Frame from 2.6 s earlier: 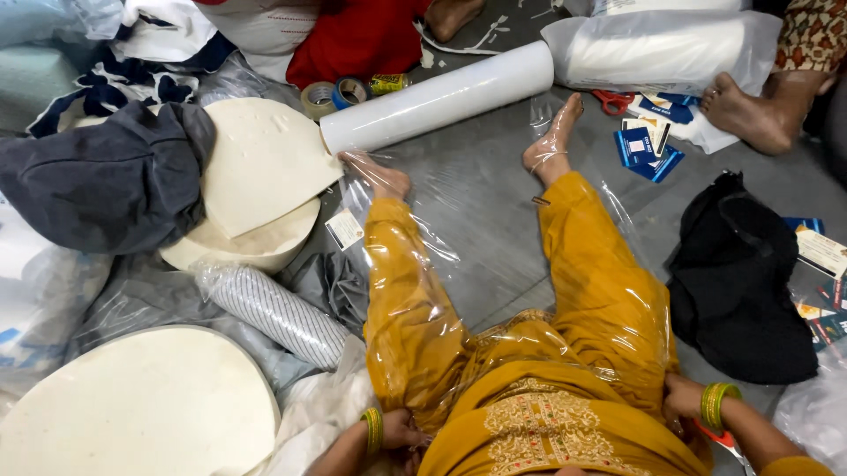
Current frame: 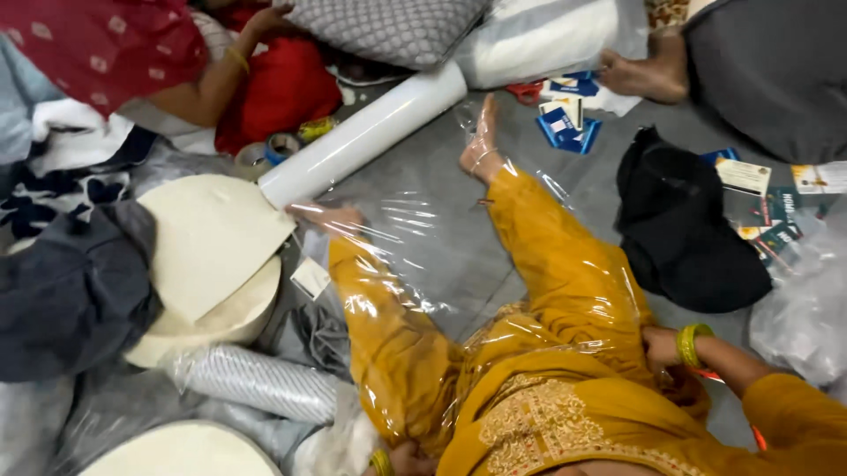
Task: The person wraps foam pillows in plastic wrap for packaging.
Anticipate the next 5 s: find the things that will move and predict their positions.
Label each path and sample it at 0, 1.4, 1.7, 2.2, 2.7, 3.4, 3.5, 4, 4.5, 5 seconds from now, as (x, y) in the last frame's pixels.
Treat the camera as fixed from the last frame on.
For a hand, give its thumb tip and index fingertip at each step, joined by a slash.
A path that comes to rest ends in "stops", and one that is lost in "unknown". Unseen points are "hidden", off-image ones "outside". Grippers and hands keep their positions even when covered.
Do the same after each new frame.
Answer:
clear plastic wrap sheet: (457, 258) (434, 290) (429, 288) (435, 290) (439, 301) stops
left hand: (441, 466)/(435, 450) outside outside outside outside outside outside outside stops
right hand: (655, 370)/(639, 352) (656, 387)/(652, 382) (647, 382)/(650, 384) (648, 376)/(650, 374) (648, 393)/(659, 385) (644, 392)/(656, 386) (644, 393)/(658, 386) (651, 395)/(661, 388) stops

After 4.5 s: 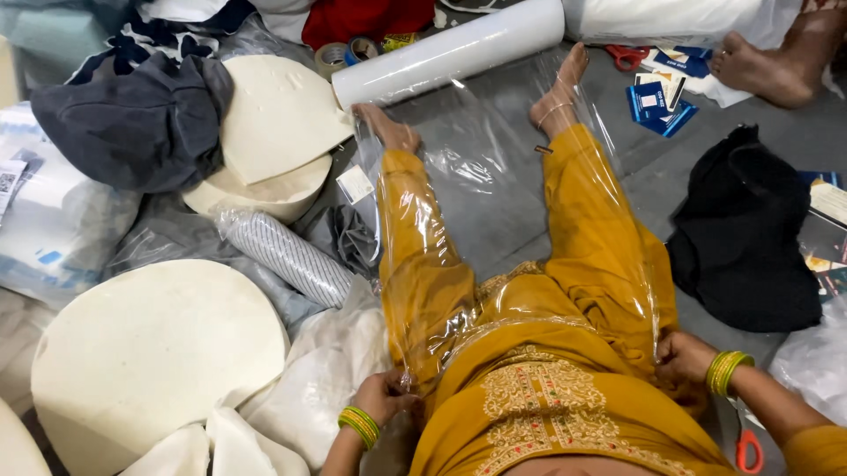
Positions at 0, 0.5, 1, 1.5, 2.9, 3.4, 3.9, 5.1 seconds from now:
grey patterned foam pillow: hidden hidden hidden hidden (482, 182) (481, 172) (498, 200) (497, 223)
clear plastic wrap sheet: (490, 214) (489, 215) (490, 215) (482, 214) (502, 238) (493, 229) (502, 271) (495, 293)
left hand: (414, 399)/(411, 383) (415, 402)/(410, 385) (414, 399)/(410, 386) (417, 400)/(410, 390) (465, 278)/(430, 249) (488, 266)/(442, 255) (491, 256)/(470, 259) (458, 266)/(455, 278)
right hand: (655, 376)/(668, 375) (657, 376)/(670, 375) (657, 376)/(671, 373) (665, 372)/(679, 369) (527, 263)/(541, 239) (518, 275)/(542, 268) (526, 269)/(542, 265) (532, 286)/(544, 282)

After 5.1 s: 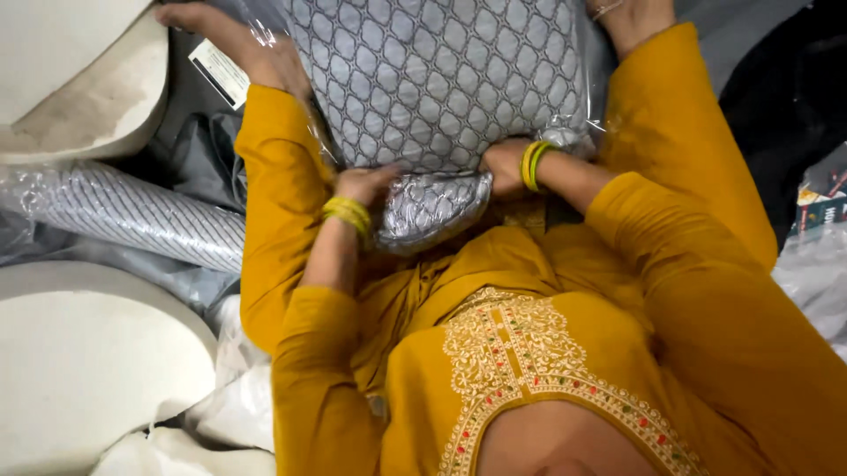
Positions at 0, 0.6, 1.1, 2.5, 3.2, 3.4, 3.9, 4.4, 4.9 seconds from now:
grey patterned foam pillow: (437, 106) (445, 100) (446, 86) (448, 131) (459, 129) (458, 118) (457, 91) (457, 87) (460, 114)
clear plastic wrap sheet: (439, 201) (457, 185) (478, 170) (459, 211) (471, 197) (478, 182) (486, 167) (492, 173) (491, 198)
left hand: (392, 171)/(389, 183) (468, 202)/(424, 171) (450, 151)/(415, 163) (421, 193)/(411, 202) (477, 218)/(430, 190) (472, 183)/(435, 166) (468, 161)/(420, 158) (477, 174)/(434, 188) (485, 190)/(446, 190)
right hand: (484, 191)/(495, 180) (494, 194)/(495, 180) (546, 154)/(513, 134) (522, 214)/(512, 196) (528, 210)/(514, 202) (528, 207)/(521, 186) (532, 208)/(535, 129) (539, 174)/(535, 153) (544, 203)/(537, 181)

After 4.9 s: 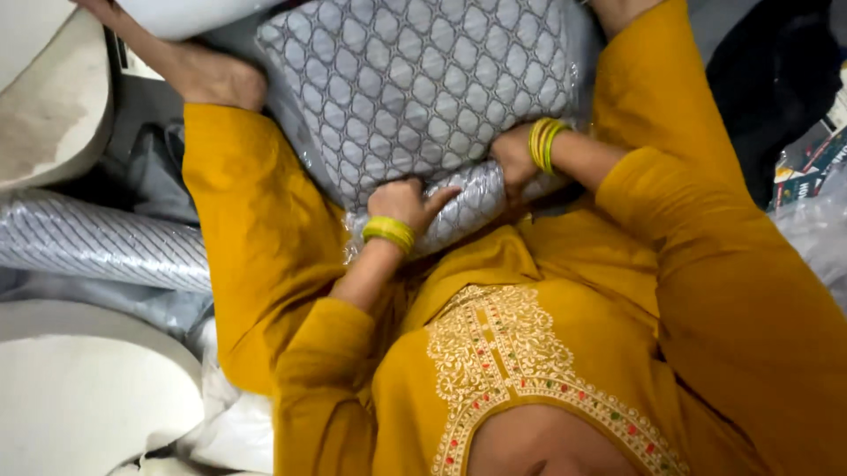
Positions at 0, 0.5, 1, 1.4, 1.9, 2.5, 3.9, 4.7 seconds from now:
grey patterned foam pillow: (426, 116) (451, 118) (435, 101) (428, 86) (432, 136) (440, 119) (436, 155) (429, 115)
clear plastic wrap sheet: (463, 198) (471, 178) (454, 158) (438, 138) (440, 158) (440, 138) (438, 103) (430, 89)
white roll of plastic wrap: (212, 13) (211, 21) (217, 21) (213, 11) (287, 28) (265, 22) (316, 19) (339, 14)
left hand: (455, 192)/(417, 193) (481, 207)/(431, 168) (457, 142)/(408, 140) (434, 101)/(396, 115) (454, 184)/(411, 190) (463, 178)/(408, 138) (474, 199)/(421, 159) (446, 65)/(393, 90)
right hand: (516, 201)/(509, 179) (526, 196)/(519, 177) (504, 183)/(485, 109) (491, 148)/(478, 102) (490, 200)/(487, 174) (493, 188)/(487, 137) (499, 197)/(490, 151) (479, 113)/(484, 60)

